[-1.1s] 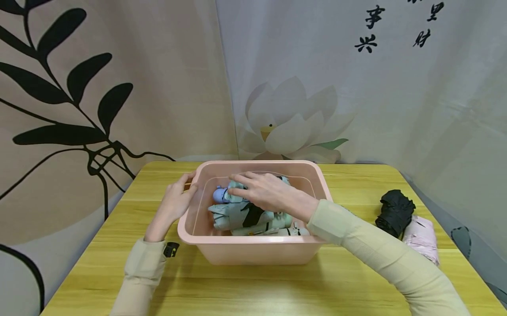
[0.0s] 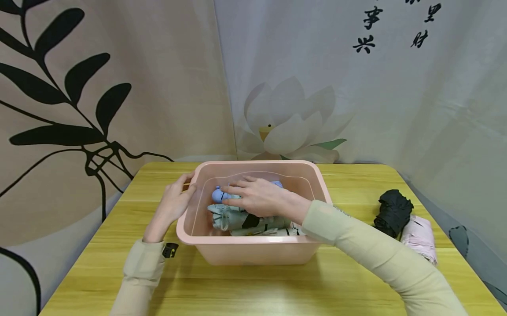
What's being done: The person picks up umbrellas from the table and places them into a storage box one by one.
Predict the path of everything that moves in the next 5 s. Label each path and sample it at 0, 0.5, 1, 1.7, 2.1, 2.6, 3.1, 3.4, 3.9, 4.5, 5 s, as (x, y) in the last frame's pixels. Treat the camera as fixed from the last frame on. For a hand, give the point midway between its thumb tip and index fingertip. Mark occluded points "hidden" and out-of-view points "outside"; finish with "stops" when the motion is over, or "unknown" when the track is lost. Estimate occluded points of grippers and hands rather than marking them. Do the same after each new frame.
black folded umbrella: (392, 214) (392, 214) (392, 214) (392, 214) (392, 214) (384, 214) (378, 211) (375, 211) (369, 209) (357, 201) (352, 190)
right hand: (228, 204) (227, 195) (248, 168) (355, 153) (382, 189) (385, 202) (372, 201) (369, 200) (362, 199) (351, 190) (346, 182)

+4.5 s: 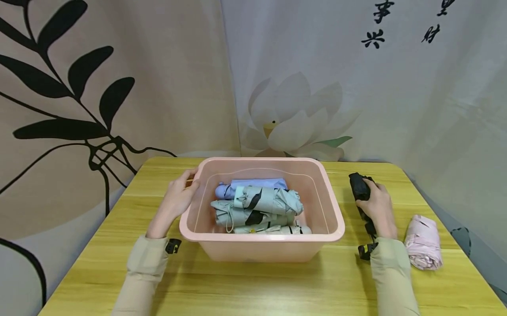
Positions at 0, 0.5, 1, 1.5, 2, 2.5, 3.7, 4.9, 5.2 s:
black folded umbrella: (365, 201) (361, 190) (356, 183) (353, 174) (349, 167) (342, 159) (308, 154) (269, 164) (261, 167)
right hand: (356, 189) (352, 181) (348, 175) (347, 168) (345, 162) (337, 156) (301, 153) (256, 165) (248, 169)

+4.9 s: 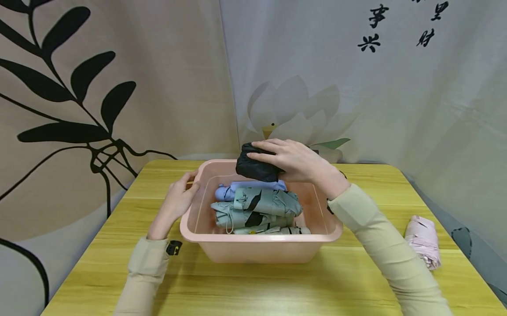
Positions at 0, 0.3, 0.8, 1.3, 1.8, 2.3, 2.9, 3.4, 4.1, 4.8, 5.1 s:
black folded umbrella: (268, 165) (261, 169) (255, 181) (254, 182) (254, 183) (258, 179) stops
right hand: (255, 166) (248, 171) (240, 183) (238, 185) (239, 183) (242, 183) (266, 166) (325, 161) (407, 199) (410, 224) (412, 226)

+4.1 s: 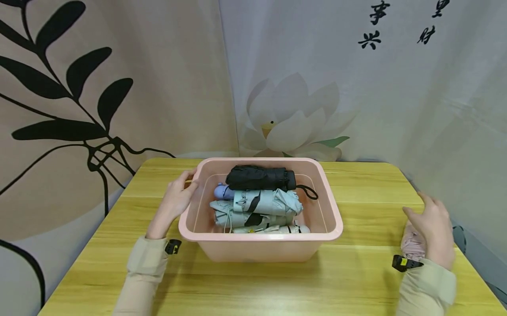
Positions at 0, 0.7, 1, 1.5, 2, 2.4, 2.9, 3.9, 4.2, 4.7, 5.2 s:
pale pink folded umbrella: (417, 241) (417, 239) (416, 239) (411, 235) (397, 226) (384, 212) (372, 197) (361, 175) (354, 166) (334, 156) (308, 153)
right hand: (407, 198) (409, 222) (411, 224) (406, 220) (389, 212) (375, 199) (364, 188) (352, 170) (345, 164) (326, 156) (299, 158)

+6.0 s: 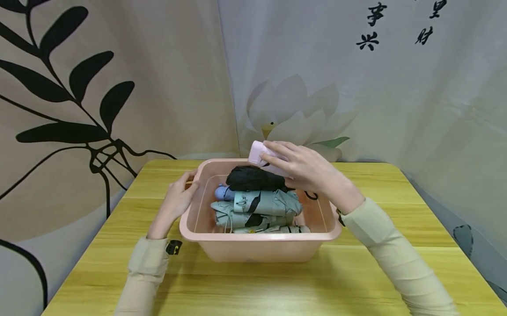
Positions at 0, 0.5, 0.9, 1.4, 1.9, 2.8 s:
pale pink folded umbrella: (276, 161) (258, 170) (254, 177) (253, 183) (252, 190) hidden
right hand: (268, 166) (250, 176) (242, 182) (241, 189) (242, 198) unknown

